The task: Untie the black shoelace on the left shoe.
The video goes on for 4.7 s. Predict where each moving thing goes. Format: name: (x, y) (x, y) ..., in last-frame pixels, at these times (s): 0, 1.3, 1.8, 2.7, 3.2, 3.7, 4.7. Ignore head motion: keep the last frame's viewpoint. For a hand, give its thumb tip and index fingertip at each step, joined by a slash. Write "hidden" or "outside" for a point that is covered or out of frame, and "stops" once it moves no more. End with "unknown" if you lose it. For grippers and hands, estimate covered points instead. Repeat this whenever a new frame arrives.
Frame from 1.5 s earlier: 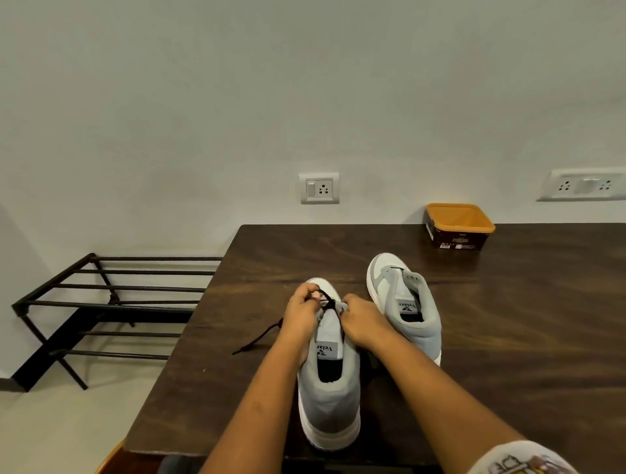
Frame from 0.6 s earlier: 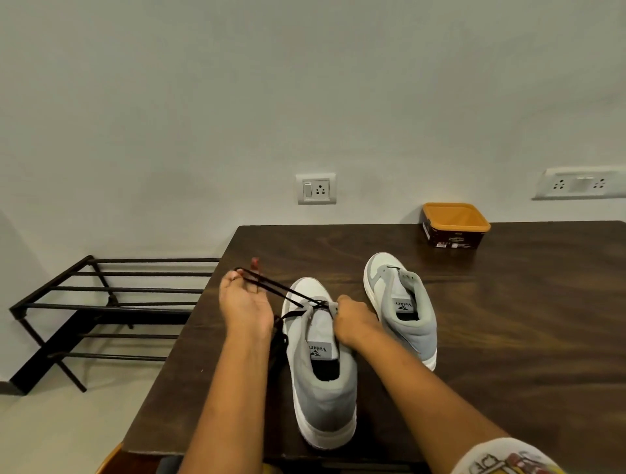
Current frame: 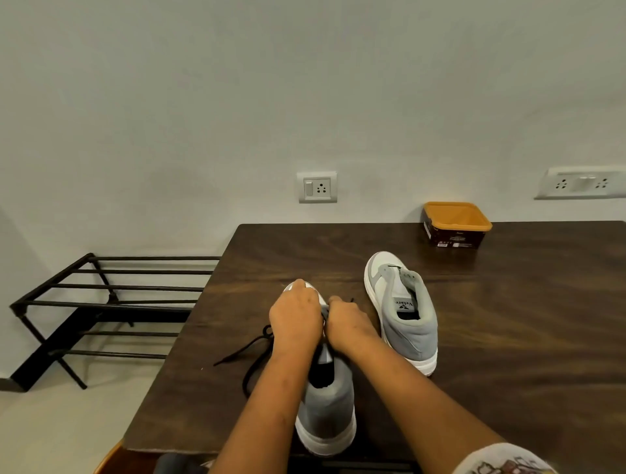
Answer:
black shoelace: (260, 347) (256, 327) (273, 320) (253, 341) (251, 344) (331, 295) (332, 306)
left hand: (307, 294)/(308, 297) (320, 307)/(319, 298) (251, 269)/(258, 267) (307, 313)/(315, 308) (308, 307)/(311, 303) (306, 305)/(307, 305) (306, 305)/(306, 306)
right hand: (333, 310)/(331, 308) (338, 312)/(336, 307) (337, 310)/(338, 307) (353, 294)/(342, 295) (327, 304)/(314, 293) (381, 262)/(371, 259) (360, 249)/(350, 255)

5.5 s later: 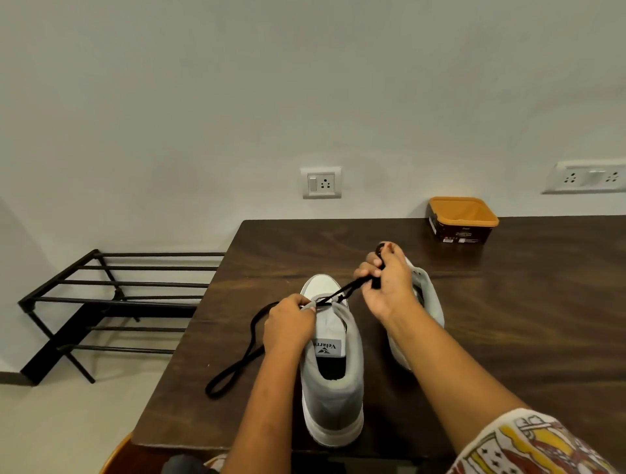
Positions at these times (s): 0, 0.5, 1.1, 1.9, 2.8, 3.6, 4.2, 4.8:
grey and white sneaker: (331, 364) (329, 368) (331, 365) (326, 354) (317, 345) stops
black shoelace: (337, 294) (256, 344) (351, 307) (346, 292) (340, 312) (355, 306) (337, 302) (356, 296)
left hand: (309, 303)/(310, 301) (310, 303)/(312, 303) (312, 302)/(314, 299) (297, 296)/(298, 296) (322, 294)/(322, 302) (328, 307)/(317, 301) (330, 316)/(322, 310) (325, 315)/(311, 298)
right hand: (381, 250)/(381, 248) (321, 310)/(321, 304) (370, 272)/(374, 284) (359, 277)/(351, 280) (332, 291)/(334, 303) (354, 250)/(355, 246) (336, 282)/(337, 297) (403, 218)/(396, 228)

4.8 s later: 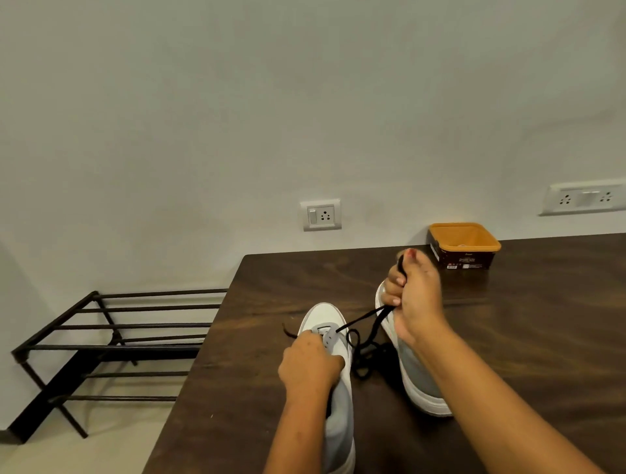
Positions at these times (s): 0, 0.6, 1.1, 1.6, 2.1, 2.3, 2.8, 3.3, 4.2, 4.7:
grey and white sneaker: (331, 391) (330, 398) (327, 397) (323, 391) (306, 377) (306, 378) (300, 374) stops
black shoelace: (366, 334) (357, 368) (351, 341) (370, 353) (353, 359) (345, 370) (344, 305) (112, 467) outside outside
left hand: (334, 354)/(317, 336) (339, 342)/(323, 341) (334, 348)/(320, 341) (326, 341)/(314, 338) (314, 329)/(299, 313) (303, 320)/(295, 296) (326, 323)/(324, 298) (148, 433)/(153, 408) outside outside
right hand: (407, 251)/(402, 262) (329, 328)/(340, 335) (357, 297)/(348, 313) (370, 301)/(364, 311) (364, 371)/(350, 344) (360, 374)/(355, 360) (338, 300)/(333, 277) (151, 441)/(127, 432) outside outside

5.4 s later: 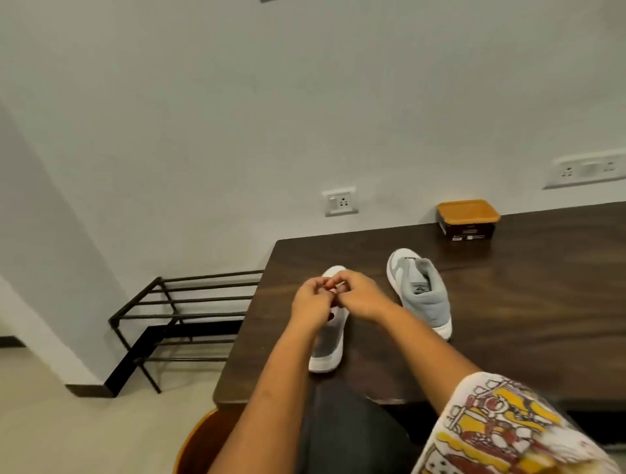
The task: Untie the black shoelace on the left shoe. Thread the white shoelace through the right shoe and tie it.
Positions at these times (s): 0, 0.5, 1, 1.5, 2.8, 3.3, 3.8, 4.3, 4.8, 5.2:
grey and white sneaker: (421, 292) (415, 297) (412, 309) stops
orange and brown plastic tub: (467, 219) (467, 219) (467, 219) (467, 219) (481, 229) (517, 289) (532, 282) (534, 281) (542, 278) (542, 278)
white shoelace: hidden hidden hidden hidden (483, 230) (530, 294) (518, 302) (547, 228) (469, 241) (438, 280)
left hand: (329, 294)/(335, 283) (387, 291)/(389, 281) (388, 277)/(403, 269) (431, 237)/(431, 228) (461, 251)/(460, 238) (516, 301)/(505, 282) (535, 297)/(517, 277) (523, 277)/(505, 256) (445, 254)/(449, 254) (404, 265)/(408, 260)
right hand: (341, 296)/(324, 291) (398, 306)/(398, 275) (402, 299)/(391, 293) (467, 240)/(469, 227) (491, 246)/(488, 238) (553, 282)/(547, 280) (535, 295)/(527, 292) (560, 234)/(555, 222) (491, 241)/(481, 215) (466, 261)/(451, 238)

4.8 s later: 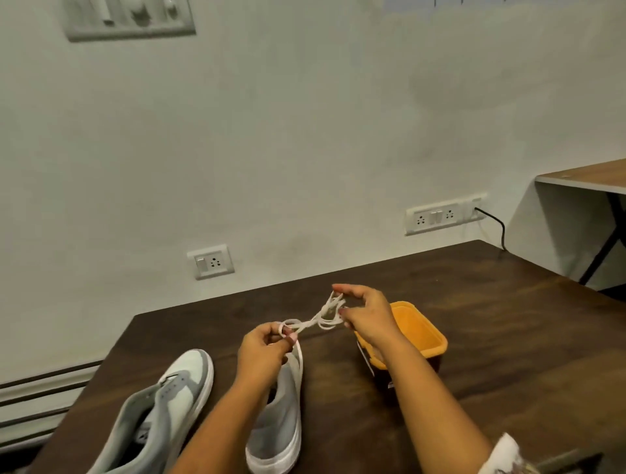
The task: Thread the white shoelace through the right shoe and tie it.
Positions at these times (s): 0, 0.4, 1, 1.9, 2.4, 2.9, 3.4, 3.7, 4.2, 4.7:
white shoelace: (318, 317) (277, 378) (289, 422) (277, 375) (248, 401) (260, 400) (266, 412) (301, 413) (282, 436) (308, 450)
left hand: (293, 335)/(296, 336) (241, 360)/(244, 353) (249, 340)/(260, 336) (178, 335)/(178, 317) (187, 322)/(201, 317) (253, 332)/(254, 359) (173, 426)/(163, 404) (293, 391)/(288, 368) (218, 424)/(218, 427) (265, 386)/(269, 367)
right hand: (341, 313)/(330, 284) (307, 348)/(288, 322) (292, 341)/(281, 322) (343, 389)/(335, 395) (317, 367)/(308, 376) (280, 334)/(267, 327) (332, 340)/(323, 329) (294, 320)/(280, 313) (309, 319)/(300, 332) (283, 349)/(277, 347)

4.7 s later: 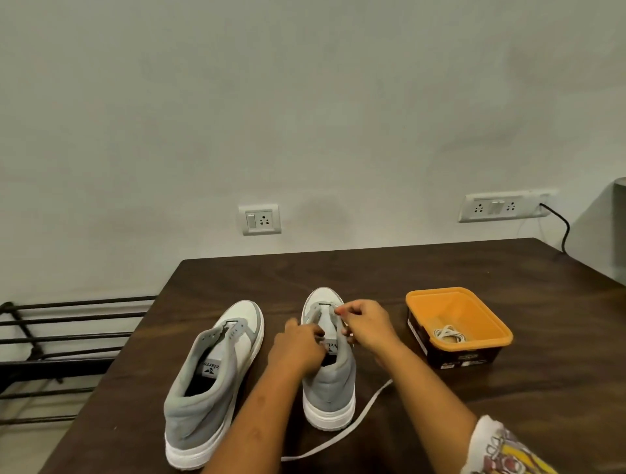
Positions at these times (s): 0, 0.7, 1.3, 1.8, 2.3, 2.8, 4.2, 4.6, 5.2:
grey and white sneaker: (328, 360) (315, 394) (312, 395) (310, 396) (309, 400) (310, 403) stops
white shoelace: (364, 412) (380, 407) (383, 392) (386, 403) (381, 407) (376, 411) (322, 346) (311, 348) (323, 339)
left hand: (323, 346)/(324, 329) (304, 341)/(299, 342) (315, 353)/(318, 354) (316, 360)/(324, 359) (314, 356)/(326, 362) (320, 349)/(323, 352) (300, 316)/(305, 315) (296, 304)/(295, 309) (314, 310)/(324, 316)
right hand: (344, 315)/(336, 311) (339, 338)/(337, 348) (336, 337)/(336, 332) (336, 348)/(338, 348) (354, 337)/(338, 342) (334, 343)/(327, 347) (336, 347)/(317, 343) (334, 345)/(318, 346) (324, 329)/(321, 344)

